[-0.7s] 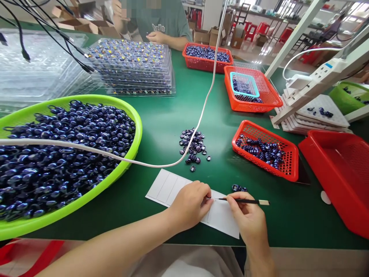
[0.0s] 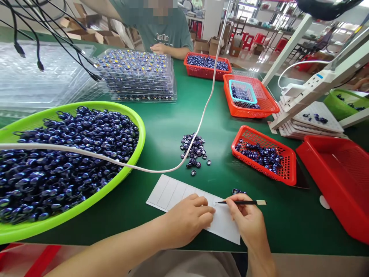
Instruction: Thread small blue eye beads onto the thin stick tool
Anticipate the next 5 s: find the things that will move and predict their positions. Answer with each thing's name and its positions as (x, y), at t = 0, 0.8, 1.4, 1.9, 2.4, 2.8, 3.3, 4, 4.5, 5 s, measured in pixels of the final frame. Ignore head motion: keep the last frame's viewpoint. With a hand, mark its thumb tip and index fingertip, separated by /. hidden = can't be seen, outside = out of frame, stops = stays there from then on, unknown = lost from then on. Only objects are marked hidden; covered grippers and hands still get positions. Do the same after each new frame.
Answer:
black tweezers with pale end: (242, 202) (243, 201) (241, 203) (243, 207) (267, 219) (271, 221) (270, 224) (266, 229) (267, 228) (268, 226)
left hand: (208, 222)/(209, 226) (204, 224)/(206, 226) (205, 224)/(206, 227) (203, 224)/(207, 227) (213, 211)/(211, 210) (229, 207)/(227, 205) (229, 209)/(232, 200) (230, 209)/(233, 202) (229, 207)/(233, 201) (227, 206)/(231, 199)
right hand: (229, 199)/(228, 203) (229, 199)/(229, 202) (228, 200)/(228, 204) (229, 202)/(228, 205) (251, 212)/(247, 210) (258, 212)/(256, 212) (254, 215)/(255, 215) (246, 219)/(249, 216) (249, 218)/(252, 216) (251, 216)/(253, 216)

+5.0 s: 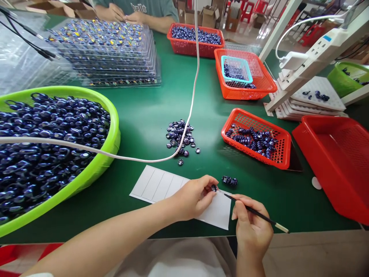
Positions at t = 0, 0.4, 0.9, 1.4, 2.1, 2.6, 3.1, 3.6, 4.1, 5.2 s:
black tweezers with pale end: (255, 212) (255, 215) (251, 215) (250, 215) (242, 219) (247, 215) (239, 220) (250, 212) (245, 210) (267, 218)
left hand: (214, 194)/(219, 187) (217, 195)/(218, 189) (216, 194)/(220, 187) (215, 194)/(220, 187) (214, 193)/(218, 187) (215, 194)/(218, 187) (213, 193)/(218, 186) (211, 194)/(219, 187) (211, 196)/(220, 190) (211, 176)/(220, 168)
right hand: (239, 203)/(242, 202) (236, 204)/(239, 203) (232, 205)/(234, 202) (231, 204)/(233, 201) (227, 209)/(225, 206) (229, 206)/(229, 201) (226, 211)/(222, 208) (234, 202)/(233, 197) (229, 202)/(227, 198) (254, 207)/(254, 205)

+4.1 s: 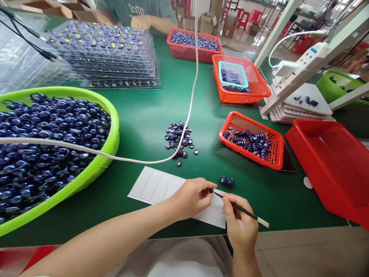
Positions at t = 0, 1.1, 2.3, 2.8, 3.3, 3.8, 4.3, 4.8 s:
black tweezers with pale end: (241, 209) (262, 215) (256, 176) (228, 150) (250, 198) (244, 207) (233, 212) (232, 209)
left hand: (209, 195)/(217, 190) (209, 177)/(217, 168) (205, 185)/(207, 184) (198, 174)/(198, 173) (199, 171)/(194, 171) (207, 183)/(206, 182) (207, 182)/(202, 183) (208, 187)/(210, 189)
right hand: (226, 201)/(225, 198) (250, 205)/(250, 204) (248, 168)/(246, 168) (220, 149)/(219, 150) (232, 192)/(229, 189) (230, 201)/(229, 196) (217, 207)/(219, 200) (217, 204)/(217, 197)

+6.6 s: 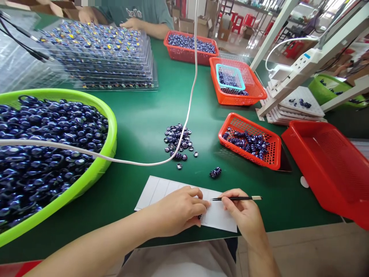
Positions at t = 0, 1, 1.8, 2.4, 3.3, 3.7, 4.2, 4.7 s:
black tweezers with pale end: (236, 199) (236, 198) (255, 212) (244, 219) (241, 218) (238, 224) (233, 230) (245, 224)
small glossy blue bead: (199, 217) (199, 218) (206, 205) (207, 196) (207, 197) (207, 197) (207, 196) (205, 195)
left hand: (200, 223)/(201, 221) (201, 223)/(201, 221) (208, 212)/(210, 205) (212, 202)/(209, 195) (211, 203)/(208, 196) (211, 202)/(209, 197) (210, 201)/(209, 197) (209, 199)/(208, 195)
right hand: (224, 197)/(223, 199) (225, 196)/(223, 199) (239, 203)/(239, 203) (227, 210)/(228, 206) (223, 210)/(224, 206) (220, 214)/(222, 210) (220, 218)/(219, 215) (227, 215)/(227, 212)

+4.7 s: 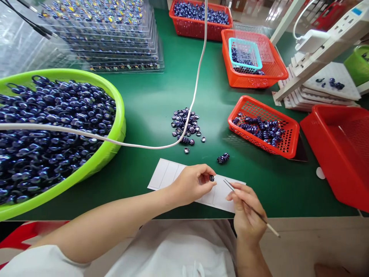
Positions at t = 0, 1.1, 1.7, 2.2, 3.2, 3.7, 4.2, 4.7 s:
black tweezers with pale end: (251, 208) (246, 203) (243, 200) (254, 204) (257, 201) (249, 187) stops
left hand: (215, 183)/(215, 179) (212, 185)/(217, 181) (210, 186)/(217, 182) (186, 156)/(193, 141) (215, 173)/(221, 170) (209, 204)/(221, 194) stops
right hand: (233, 198)/(233, 195) (229, 195)/(229, 191) (229, 193)/(227, 189) (238, 196)/(236, 190) (241, 193)/(238, 188) (236, 185)/(236, 187) (237, 185)/(236, 187) (238, 184)/(236, 187)

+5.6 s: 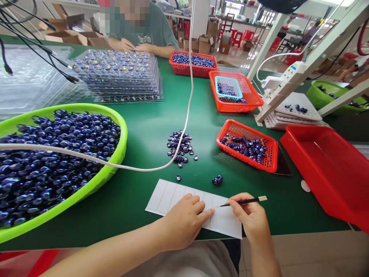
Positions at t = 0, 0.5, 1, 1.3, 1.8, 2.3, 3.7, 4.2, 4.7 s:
black tweezers with pale end: (244, 202) (253, 210) (249, 209) (249, 209) (249, 211) (252, 215) (238, 226) (253, 219) (253, 240)
small glossy blue bead: hidden hidden hidden (204, 185) (206, 195) (206, 196) (208, 199) (210, 200) (212, 202)
left hand: (202, 224)/(214, 213) (207, 191)/(210, 190) (209, 188)/(211, 188) (207, 191)/(211, 185) (212, 205)/(208, 196) (212, 206)/(206, 197) (208, 201)/(214, 198) (207, 210)/(219, 206) (214, 208)/(218, 200)
right hand: (231, 199)/(231, 202) (246, 204)/(246, 206) (239, 203)/(241, 204) (238, 203)/(239, 203) (237, 203)/(240, 204) (240, 208)/(242, 208) (223, 225)/(224, 221) (247, 217)/(246, 214) (234, 235)/(237, 233)

